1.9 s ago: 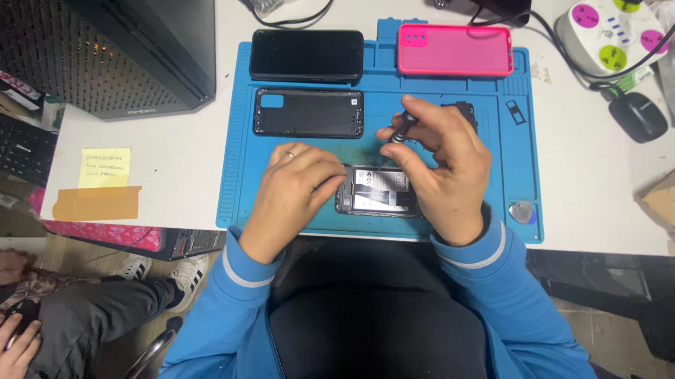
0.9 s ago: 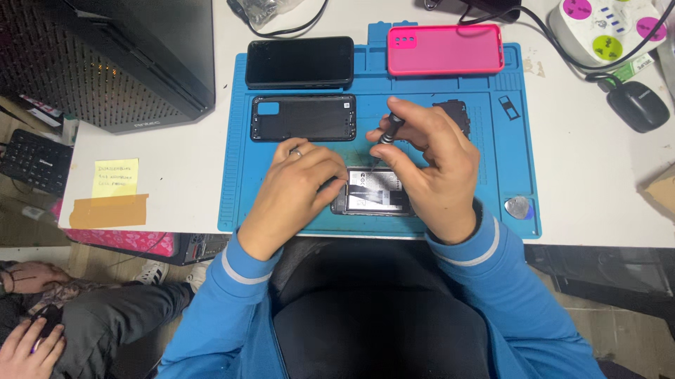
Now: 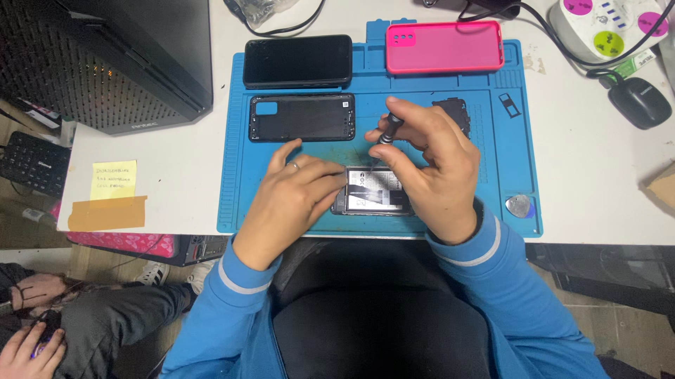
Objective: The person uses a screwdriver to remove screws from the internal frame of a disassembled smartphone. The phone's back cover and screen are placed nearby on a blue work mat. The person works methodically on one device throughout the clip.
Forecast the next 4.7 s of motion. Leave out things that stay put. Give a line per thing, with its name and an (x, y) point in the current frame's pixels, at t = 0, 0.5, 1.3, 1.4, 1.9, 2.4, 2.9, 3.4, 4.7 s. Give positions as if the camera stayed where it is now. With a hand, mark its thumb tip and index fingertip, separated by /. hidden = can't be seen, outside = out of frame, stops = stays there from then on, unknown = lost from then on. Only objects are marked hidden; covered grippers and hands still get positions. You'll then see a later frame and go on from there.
black precision screwdriver: (386, 137) (385, 137) (386, 137) (386, 138) (386, 138) (385, 139) (358, 147) (348, 144) (337, 152)
left hand: (338, 193)/(346, 181) (335, 192)/(344, 182) (335, 195)/(344, 182) (334, 193)/(345, 182) (332, 191)/(345, 181) (335, 200)/(345, 186) (318, 184)/(325, 178) stops
right hand: (370, 145)/(390, 108) (369, 145)/(389, 109) (371, 146)/(391, 107) (371, 146)/(391, 111) (370, 147)/(390, 111) (369, 147)/(388, 111) (347, 158)/(361, 121) (338, 156)/(351, 119) (339, 158)/(337, 128)

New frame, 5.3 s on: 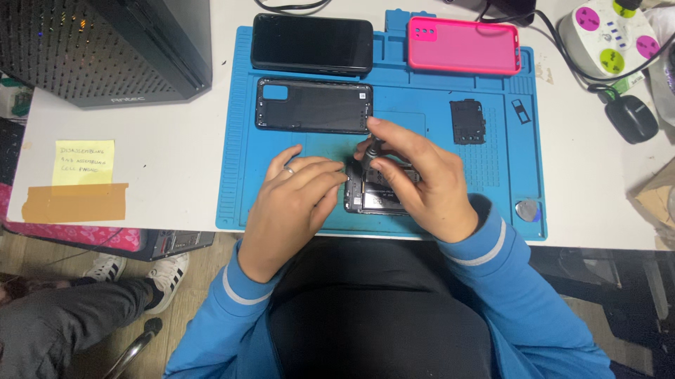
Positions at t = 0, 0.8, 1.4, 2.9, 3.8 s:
right hand: (373, 162)/(372, 125) (391, 155)/(375, 132) (403, 140)/(378, 124) (394, 147)/(373, 122) (395, 156)/(376, 133)

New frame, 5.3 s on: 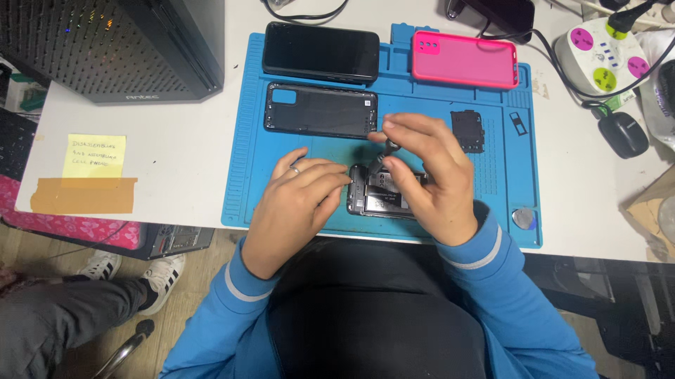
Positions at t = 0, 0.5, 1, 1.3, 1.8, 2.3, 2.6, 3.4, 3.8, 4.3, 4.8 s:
black precision screwdriver: (382, 157) (410, 150) (399, 161) (407, 163) (448, 154) (448, 157) (446, 157) (444, 159) (442, 158) (439, 159) (377, 161)
left hand: (341, 186)/(349, 182) (329, 178)/(339, 175) (325, 177)/(335, 172) (257, 160)/(267, 156) (299, 174)/(296, 170) (322, 183)/(325, 183) (350, 189)/(351, 190) (355, 192)/(355, 190) (353, 194)/(355, 187) (351, 194)/(353, 194) (341, 189)/(341, 191)
right hand: (388, 154)/(382, 123) (422, 141)/(429, 115) (391, 172)/(402, 133) (405, 176)/(430, 135) (441, 161)/(483, 127) (437, 169)/(480, 134) (434, 170)/(475, 134) (431, 172)/(470, 134) (430, 172)/(470, 133) (428, 171)/(467, 134) (371, 177)/(390, 135)

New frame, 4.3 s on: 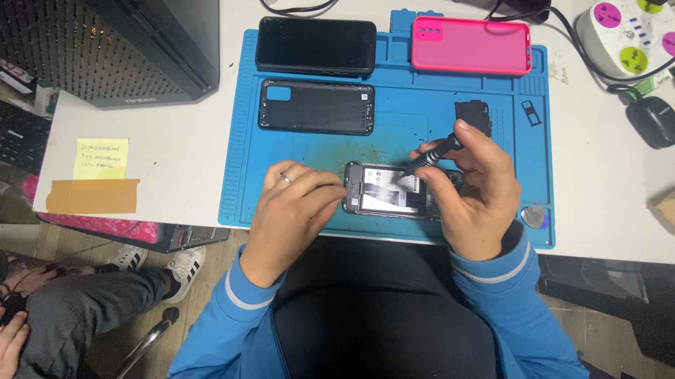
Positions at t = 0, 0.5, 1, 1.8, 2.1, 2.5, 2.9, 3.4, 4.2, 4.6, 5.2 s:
black precision screwdriver: (430, 157) (364, 161) (360, 162) (350, 175) (349, 171) (346, 170) (349, 172) (355, 170) (350, 173) (349, 171) (388, 175)
left hand: (344, 194)/(345, 193) (333, 189)/(333, 191) (334, 191)/(332, 193) (334, 192)/(333, 194) (335, 192)/(333, 193) (330, 192)/(337, 190) (330, 192)/(337, 190) (333, 192)/(333, 194) (333, 192)/(333, 194) (331, 191)/(331, 195) (272, 169)/(275, 164)
right hand: (420, 169)/(460, 130) (360, 177)/(376, 133) (355, 178)/(369, 133) (362, 183)/(358, 155) (359, 178)/(357, 148) (361, 176)/(350, 141) (368, 173)/(353, 150) (383, 166)/(366, 146) (383, 167)/(357, 153) (360, 174)/(362, 147) (399, 177)/(415, 151)

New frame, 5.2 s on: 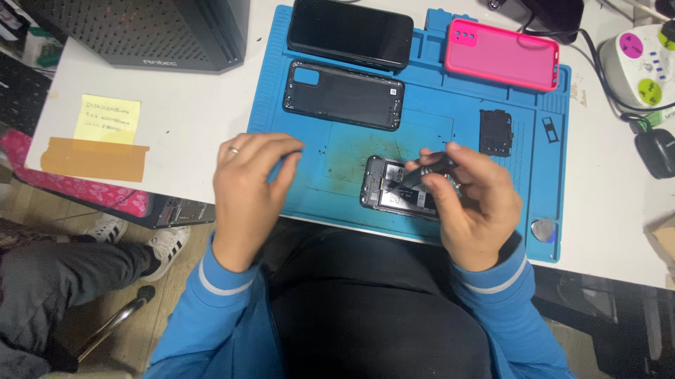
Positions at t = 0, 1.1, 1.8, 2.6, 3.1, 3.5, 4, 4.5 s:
left hand: (297, 152)/(301, 148) (315, 146)/(313, 150) (368, 181)/(370, 188) (376, 186)/(372, 189) (320, 151)/(325, 144) (319, 149)/(320, 147) (320, 147)/(325, 148) (364, 198)/(366, 201)
right hand: (430, 176)/(452, 151) (408, 190)/(433, 164) (413, 184)/(439, 157) stops

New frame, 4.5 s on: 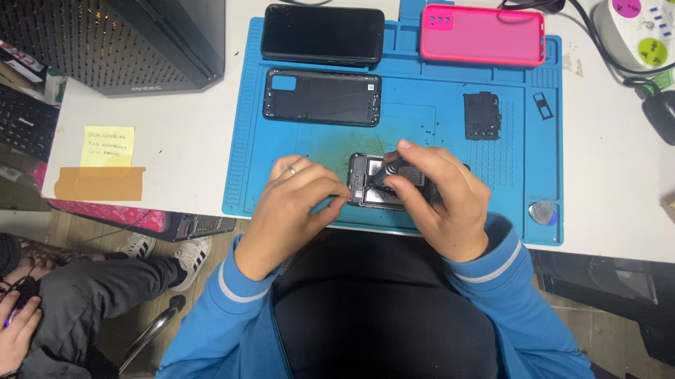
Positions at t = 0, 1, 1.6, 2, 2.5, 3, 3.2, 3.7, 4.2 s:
left hand: (346, 196)/(347, 198) (345, 198)/(349, 196) (331, 199)/(339, 195) (300, 160)/(298, 152) (298, 151)/(300, 153) (345, 189)/(343, 190) (356, 200)/(357, 202) stops

